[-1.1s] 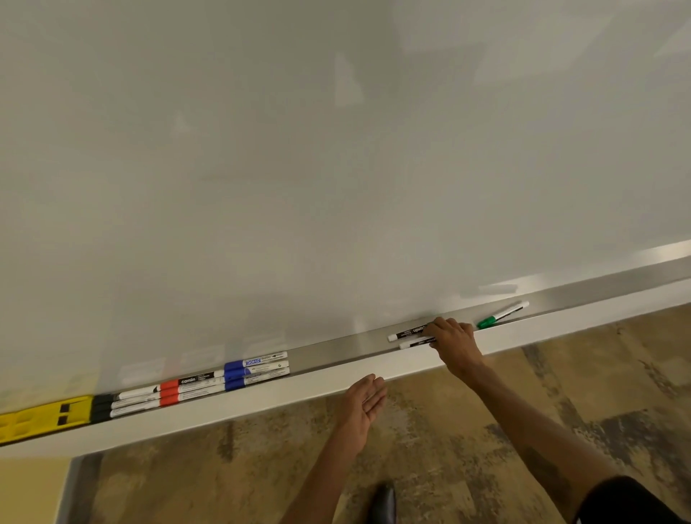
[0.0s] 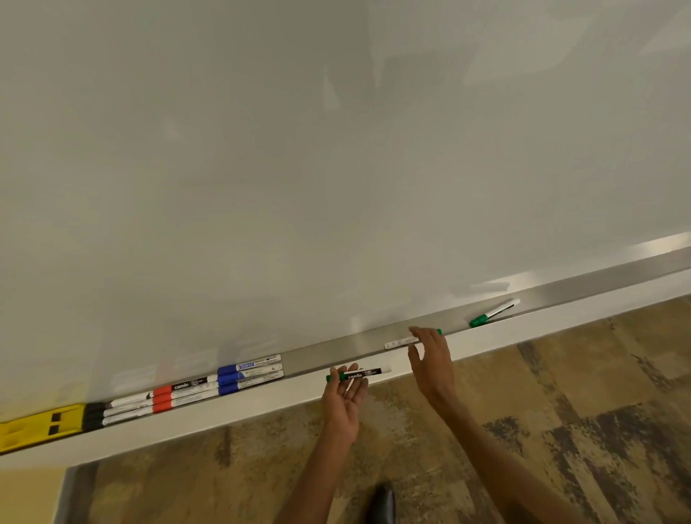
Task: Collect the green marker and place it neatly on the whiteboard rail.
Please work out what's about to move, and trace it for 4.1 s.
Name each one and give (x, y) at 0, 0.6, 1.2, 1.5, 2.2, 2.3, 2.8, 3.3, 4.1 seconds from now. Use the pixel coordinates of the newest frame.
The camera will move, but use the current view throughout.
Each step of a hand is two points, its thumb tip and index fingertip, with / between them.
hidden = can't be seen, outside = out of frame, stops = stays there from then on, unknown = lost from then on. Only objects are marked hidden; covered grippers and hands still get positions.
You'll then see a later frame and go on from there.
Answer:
green-capped white marker: (358, 374) (354, 381) (354, 380) (358, 380) (373, 381) (370, 382) (364, 385) (343, 384) (321, 382)
green-capped white marker: (412, 339) (396, 344) (354, 373) (356, 373) (368, 374) (365, 374) (362, 377) (341, 375) (320, 374)
green-capped white marker: (494, 313) (494, 313) (494, 313) (494, 313) (462, 324) (460, 326) (412, 337) (343, 366) (322, 366)
left hand: (340, 370)/(351, 372) (347, 376)/(348, 376) (343, 374)/(347, 365) (348, 374)/(353, 367) (357, 376)/(362, 368) (354, 376)/(358, 368) (350, 376)/(355, 368) (335, 372)/(339, 365) (310, 373)/(315, 369)
right hand: (412, 347)/(411, 330) (388, 351)/(383, 342) (373, 366)/(368, 371) (423, 341)/(424, 325) (456, 343)/(448, 316) (457, 344)/(444, 325) (409, 345)/(396, 329) (346, 365)/(336, 359) (351, 366)/(350, 360)

